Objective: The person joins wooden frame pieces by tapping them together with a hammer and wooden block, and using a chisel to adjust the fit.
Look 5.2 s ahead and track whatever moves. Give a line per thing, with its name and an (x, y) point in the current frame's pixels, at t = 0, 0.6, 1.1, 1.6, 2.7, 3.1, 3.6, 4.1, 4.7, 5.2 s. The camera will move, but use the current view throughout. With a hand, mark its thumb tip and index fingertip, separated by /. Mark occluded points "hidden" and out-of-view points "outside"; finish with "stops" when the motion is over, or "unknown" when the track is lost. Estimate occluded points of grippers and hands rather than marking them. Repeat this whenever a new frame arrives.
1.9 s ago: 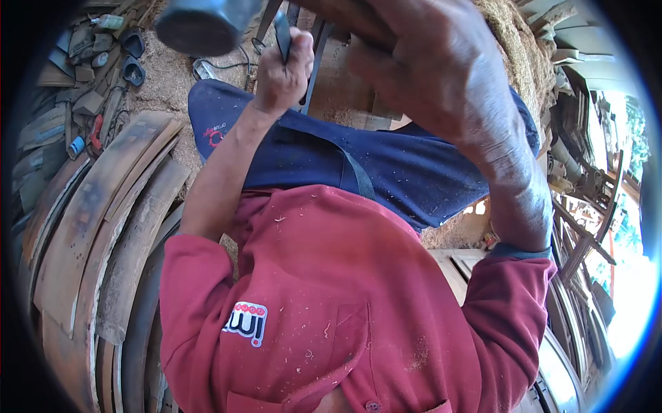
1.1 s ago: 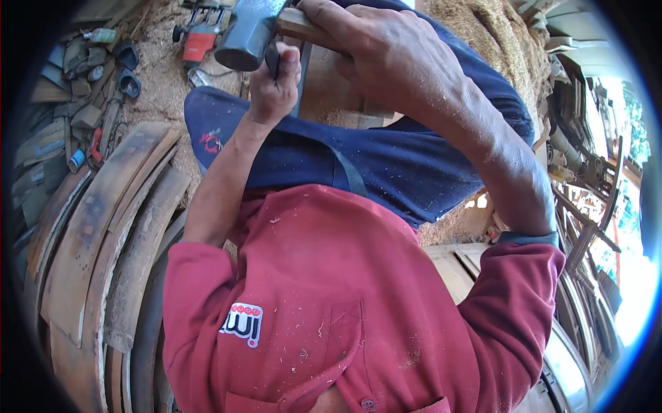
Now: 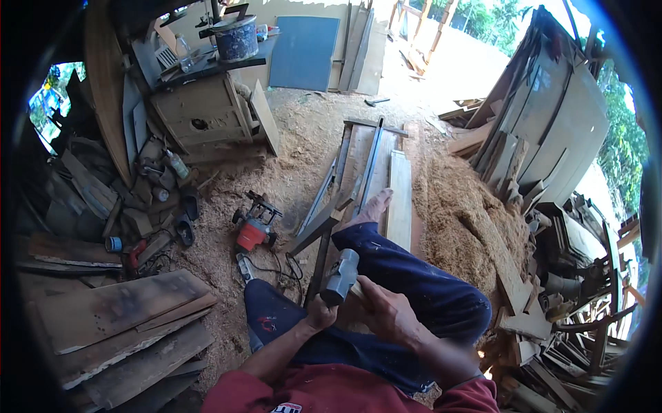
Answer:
steel hammer with wooden handle: (354, 287) (356, 293) (371, 291) (376, 288) (331, 284) (335, 296) (365, 322) (381, 341) stops
flat all-metal chisel: hidden hidden (327, 271) (331, 260) (319, 291) (311, 287) (293, 278) (347, 312) (357, 336) hidden
left hand: (339, 295)/(341, 280) (339, 290)/(343, 275) (339, 271)/(341, 281) (339, 263)/(340, 278) (335, 288)/(335, 294) (338, 298)/(336, 299) (312, 269)/(315, 275) (354, 333)/(365, 329) (359, 326)/(359, 325) (354, 315)/(361, 310)
right hand: (360, 314)/(358, 280) (361, 320)/(364, 287) (376, 315)/(376, 280) (379, 312)/(377, 277) (356, 302)/(348, 280) (356, 308)/(351, 289) (370, 340)/(371, 317) (396, 315)/(399, 313) (374, 239)/(367, 234) (376, 226)/(379, 225)

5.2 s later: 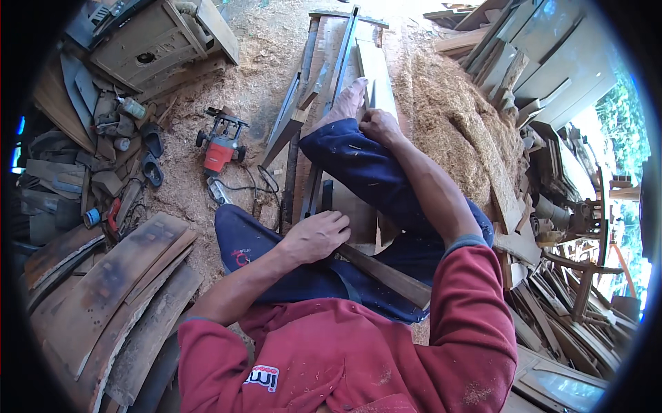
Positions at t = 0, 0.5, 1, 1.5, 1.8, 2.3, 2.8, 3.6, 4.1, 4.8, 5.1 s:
steel hammer with wooden handle: (367, 265) (367, 265) (342, 245) (379, 232) (486, 185) (491, 213) (478, 212) (460, 221) (451, 228) (442, 232) (440, 233)
chisel with black wrapped handle: (369, 108) (381, 135) (272, 174) (302, 169) (309, 166) (318, 173) (329, 183) (317, 175) (329, 187) (338, 186) (338, 187)
left hand: (337, 237)/(346, 230) (369, 164)/(368, 108) (285, 196)/(284, 139) (307, 183)/(309, 156) (334, 193)/(317, 158) (335, 197)/(336, 176) (355, 209)/(345, 188) (346, 205)/(339, 184) (354, 215)/(346, 193) (360, 215)/(355, 192) (358, 215)/(353, 196)
right hand: (359, 124)/(364, 124) (373, 105)/(368, 86) (344, 278)/(344, 250) (373, 255)/(385, 242) (463, 207)/(479, 194) (461, 236)/(469, 220) (447, 236)/(455, 221) (431, 247)/(439, 229) (424, 253)/(430, 234) (417, 255)/(421, 238) (415, 254)/(421, 241)

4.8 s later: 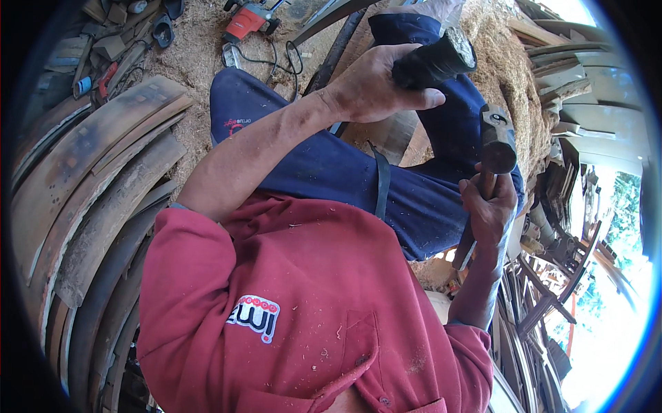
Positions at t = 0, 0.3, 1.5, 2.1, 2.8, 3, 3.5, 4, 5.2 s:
steel hammer with wooden handle: (490, 173) (488, 173) (556, 142) (541, 155) (534, 158) (539, 164) (590, 162) (496, 98) (570, 126)
chisel with black wrapped handle: (426, 64) (424, 65) (411, 47) (429, 75) (429, 74) (428, 71) (441, 87) (401, 83) (373, 42)
left hand: (443, 105)/(439, 80) (438, 105)/(434, 83) (433, 92)/(421, 75) (436, 113)/(435, 93) (436, 111)/(434, 91) (435, 109)/(434, 89) (441, 120)/(440, 97) (409, 118)/(411, 96) (403, 9)/(406, 27)
right hand: (465, 182)/(476, 167) (464, 181)/(474, 171) (524, 136)/(542, 116) (510, 150)/(526, 129) (503, 161)/(519, 135) (510, 155)/(526, 138) (546, 151)/(571, 133) (478, 119)/(497, 104) (529, 129)/(546, 105)

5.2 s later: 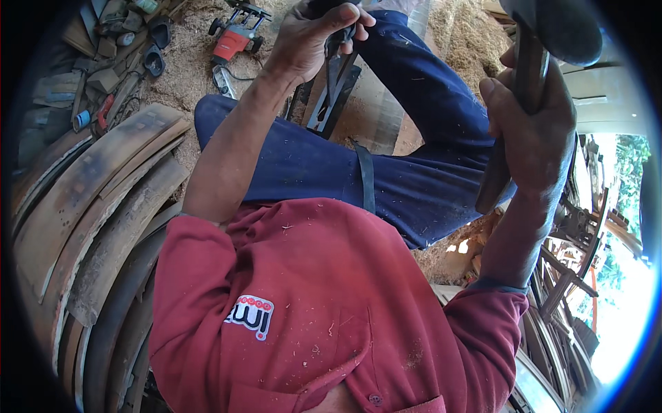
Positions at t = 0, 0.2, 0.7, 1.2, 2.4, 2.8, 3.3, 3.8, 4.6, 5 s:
steel hammer with wooden handle: (532, 67) (524, 74) (506, 74) (424, 61) (461, 82) (477, 105) (471, 102) (509, 82) (401, 70) (393, 58)
chisel with black wrapped handle: (334, 36) (343, 34) (349, 40) hidden (359, 17) (362, 48) (356, 47) (366, 54) (328, 99) (313, 97)
left hand: (352, 2)/(362, 17) (347, 14)/(370, 21) (355, 36)/(360, 54) (375, 103)/(376, 75) (378, 43)/(368, 23) (380, 79)/(377, 55) (377, 78)/(374, 52) (384, 87)/(384, 65) (353, 104)/(350, 93) (343, 102)/(339, 93)
right hand: (491, 80)/(504, 55) (485, 86)/(500, 64) (473, 89)/(486, 69) (433, 89)/(435, 65) (448, 107)/(461, 77) (462, 116)/(476, 86) (455, 113)/(469, 83) (480, 75)/(502, 47) (434, 104)/(438, 84) (422, 105)/(431, 83)

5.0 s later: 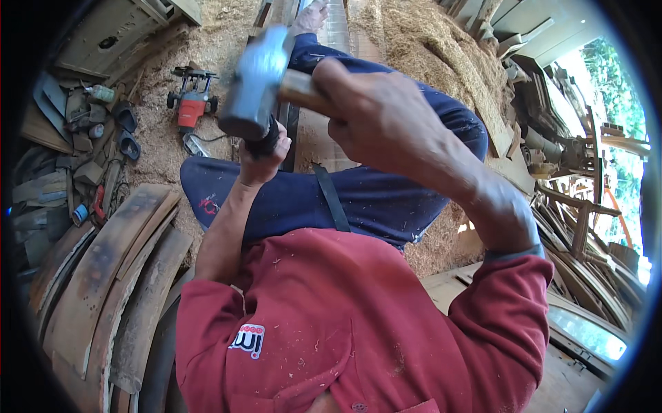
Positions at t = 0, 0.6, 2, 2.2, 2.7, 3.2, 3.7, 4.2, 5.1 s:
steel hammer with wooden handle: (296, 89) (294, 97) (339, 152) (339, 157) (337, 151) (337, 157) (339, 142) (341, 139) (335, 80)
chisel with black wrapped handle: (263, 141) (272, 130) (248, 73) (254, 86) (281, 60) (251, 56) (230, 74) (285, 102) (280, 128)
left hand: (289, 136)/(283, 130) (292, 133)/(286, 125) (266, 76)/(267, 67) (285, 93)/(271, 82) (305, 67)/(275, 63) (272, 63)/(258, 66) (267, 94)/(254, 71) (311, 125)/(306, 103) (302, 142)/(300, 122)
right hand: (339, 117)/(336, 94) (327, 119)/(332, 95) (340, 167)/(344, 145) (342, 170)/(345, 147) (342, 169)/(347, 151) (340, 169)/(341, 145) (336, 158)/(338, 131) (339, 151)/(342, 137) (355, 123)/(342, 80)

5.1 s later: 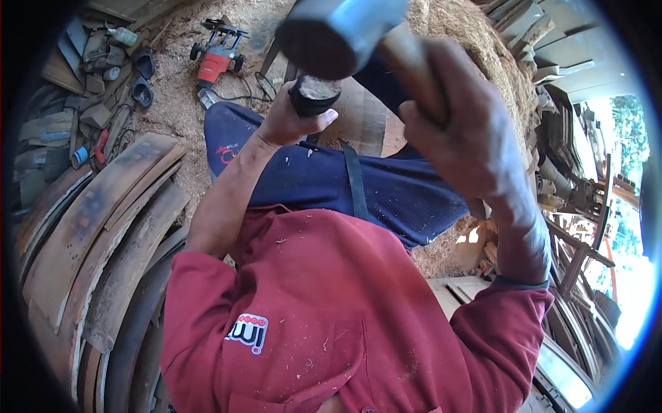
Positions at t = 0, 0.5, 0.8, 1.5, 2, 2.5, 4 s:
steel hammer with wooden handle: (401, 57) (478, 72) (487, 69) (365, 62) (396, 57) (469, 46) (403, 48)
chisel with black wrapped handle: (312, 98) (337, 50) (343, 67) (320, 89) (303, 63) (331, 42) (315, 84)
left hand: (333, 117)/(335, 96) (367, 78)/(359, 63) (361, 98)/(360, 80) (338, 97)/(337, 71) (335, 74)/(333, 60) (354, 77)/(343, 78) (339, 100)/(342, 78)
right hand: (411, 109)/(409, 59) (451, 104)/(455, 67) (449, 107)/(454, 62) (382, 108)/(394, 77) (403, 107)/(409, 66) (445, 82)/(453, 31) (406, 97)/(412, 52)

